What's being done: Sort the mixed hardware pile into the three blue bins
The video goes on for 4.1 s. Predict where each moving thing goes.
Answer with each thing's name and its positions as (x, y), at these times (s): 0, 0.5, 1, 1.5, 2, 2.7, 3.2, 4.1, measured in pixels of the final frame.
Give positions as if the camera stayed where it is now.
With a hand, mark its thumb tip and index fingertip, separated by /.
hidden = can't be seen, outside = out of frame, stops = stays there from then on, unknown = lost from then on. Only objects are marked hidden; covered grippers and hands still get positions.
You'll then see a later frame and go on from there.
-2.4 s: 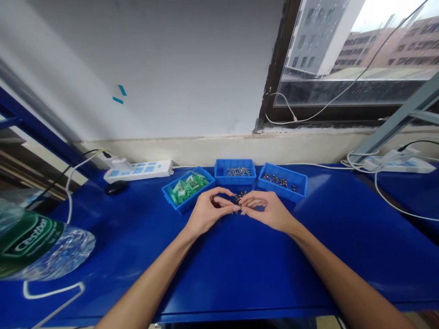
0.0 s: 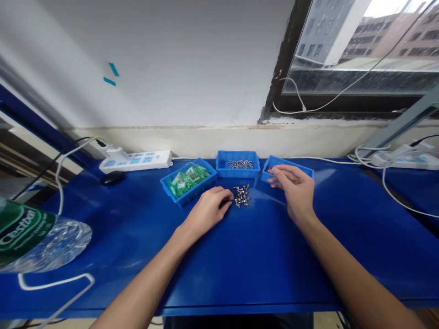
small metal screw: hidden (242, 202) (258, 176) hidden hidden hidden hidden hidden
small metal screw: hidden hidden (226, 206) (229, 213) (235, 199) (247, 192) hidden hidden
left hand: (230, 202)/(233, 203) (243, 199)/(235, 190) (230, 214)/(231, 202) (224, 209)/(231, 207) (233, 204)/(235, 201) (237, 195)/(239, 192) (236, 203)/(246, 196) (236, 199)/(235, 193)
right hand: (274, 169)/(275, 168) (244, 206)/(239, 198) (261, 179)/(262, 176) (266, 175)/(265, 171) (253, 187)/(252, 183) (248, 192)/(247, 190) (271, 173)/(272, 166) (250, 190)/(248, 184)

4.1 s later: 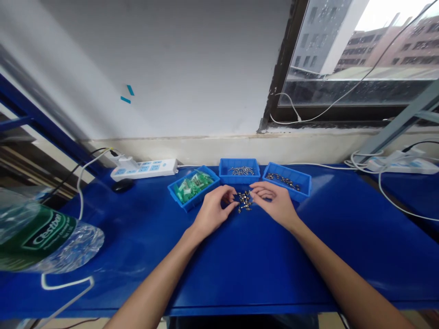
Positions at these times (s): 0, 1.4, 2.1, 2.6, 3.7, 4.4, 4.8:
small metal screw: hidden (237, 198) (244, 202) (269, 175) hidden hidden hidden
small metal screw: hidden hidden hidden hidden (245, 201) (270, 176) hidden
left hand: (238, 203)/(237, 197) (236, 203)/(238, 197) (245, 203)/(241, 196) (239, 206)/(245, 202) (245, 202)/(240, 188) (240, 208)/(247, 203) (245, 212)/(252, 211)
right hand: (251, 195)/(250, 189) (259, 187)/(258, 182) (246, 205)/(246, 203) (273, 177)/(273, 171) (247, 205)/(244, 202) (274, 177)/(274, 170) (274, 178)/(272, 172)

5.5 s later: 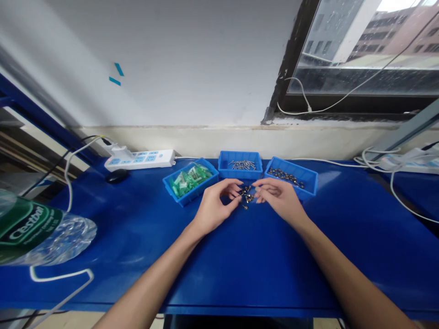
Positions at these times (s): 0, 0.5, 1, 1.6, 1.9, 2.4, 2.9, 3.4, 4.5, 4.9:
small metal screw: (241, 194) (246, 199) (271, 171) hidden hidden hidden hidden hidden hidden hidden
small metal screw: hidden hidden hidden hidden (240, 196) (243, 195) (255, 182) hidden hidden hidden
left hand: (242, 198)/(244, 186) (248, 201)/(243, 185) (243, 208)/(247, 209) (236, 200)/(243, 199) (237, 199)/(244, 200) (243, 198)/(234, 176) (239, 204)/(241, 194) (239, 208)/(245, 200) (235, 201)/(244, 195) (233, 207)/(239, 199)
right hand: (257, 190)/(254, 186) (247, 203)/(246, 200) (281, 171)/(280, 165) (267, 179)/(265, 173) (264, 182)/(261, 176) (244, 202)/(245, 195) (258, 185)/(257, 181) (269, 179)/(266, 175) (266, 185)/(264, 179) (250, 206)/(243, 201)

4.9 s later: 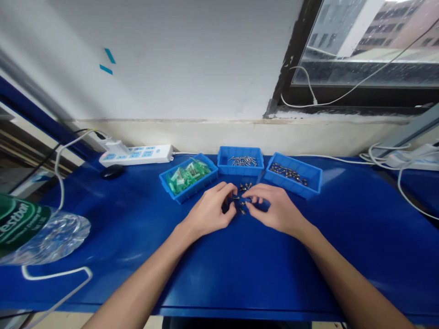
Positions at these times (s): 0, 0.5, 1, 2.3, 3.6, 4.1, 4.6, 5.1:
small metal screw: (244, 205) (250, 199) (273, 172) hidden hidden hidden hidden hidden
small metal screw: hidden hidden hidden hidden (243, 198) (271, 170) hidden hidden
left hand: (232, 204)/(239, 196) (241, 213)/(244, 196) (245, 213)/(247, 213) (232, 195)/(240, 194) (244, 200)/(239, 198) (245, 209)/(254, 195) (236, 200)/(241, 200) (238, 196)/(238, 189)
right hand: (251, 203)/(242, 198) (252, 203)/(245, 200) (274, 174)/(274, 170) (248, 202)/(235, 200) (247, 203)/(243, 200) (276, 171)/(276, 163) (251, 200)/(236, 189) (252, 200)/(241, 192)

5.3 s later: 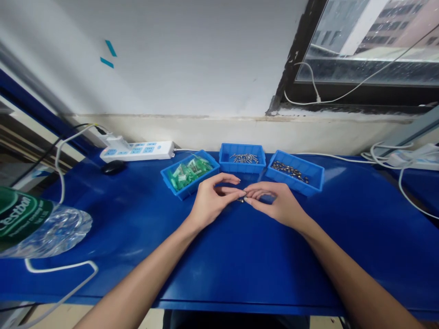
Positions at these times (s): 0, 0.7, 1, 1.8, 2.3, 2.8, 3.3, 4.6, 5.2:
small metal screw: (246, 194) (277, 165) hidden hidden hidden hidden hidden hidden hidden
small metal screw: hidden (237, 195) (236, 196) (242, 191) (245, 195) (281, 163) hidden hidden hidden
small metal screw: hidden hidden hidden hidden hidden hidden (243, 192) (277, 164) hidden
left hand: (246, 193)/(240, 182) (238, 198)/(241, 195) (231, 202)/(233, 194) (241, 192)/(243, 191) (245, 196)/(235, 183) (244, 202)/(249, 197) (238, 194)/(245, 192) (243, 201)/(247, 201) (239, 196)/(248, 194)
right hand: (248, 200)/(244, 192) (282, 166)/(284, 162) (276, 169)/(274, 167) (253, 189)/(250, 187) (247, 204)/(242, 194) (279, 167)/(283, 160) (263, 179)/(261, 174) (280, 168)/(285, 159) (268, 174)/(268, 169)

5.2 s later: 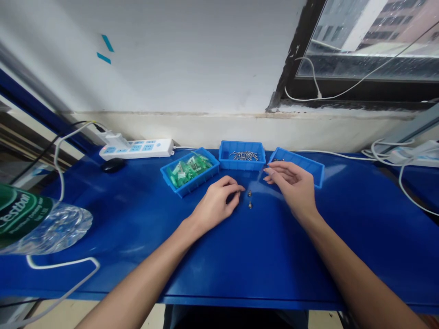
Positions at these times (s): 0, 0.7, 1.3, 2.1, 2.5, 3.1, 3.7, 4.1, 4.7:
small metal screw: (244, 191) (248, 187) (274, 164) hidden hidden hidden hidden hidden hidden
small metal screw: (250, 194) (250, 194) (246, 197) (248, 190) (278, 162) hidden hidden hidden hidden
small metal screw: (250, 206) (250, 206) (250, 206) (250, 206) (250, 206) (246, 191) (247, 190) (272, 165) hidden
left hand: (239, 194)/(247, 191) (246, 188)/(245, 188) (245, 199)/(248, 199) (249, 189)/(240, 182) (247, 194)/(253, 190) (246, 195)/(248, 190) (250, 191)/(241, 182) (242, 182)/(241, 181) (247, 187)/(248, 189)
right hand: (268, 171)/(268, 166) (251, 193)/(250, 188) (276, 166)/(277, 161) (252, 195)/(249, 190) (288, 164)/(287, 156) (268, 177)/(262, 170) (249, 194)/(248, 190) (287, 163)/(280, 164) (268, 173)/(264, 175)

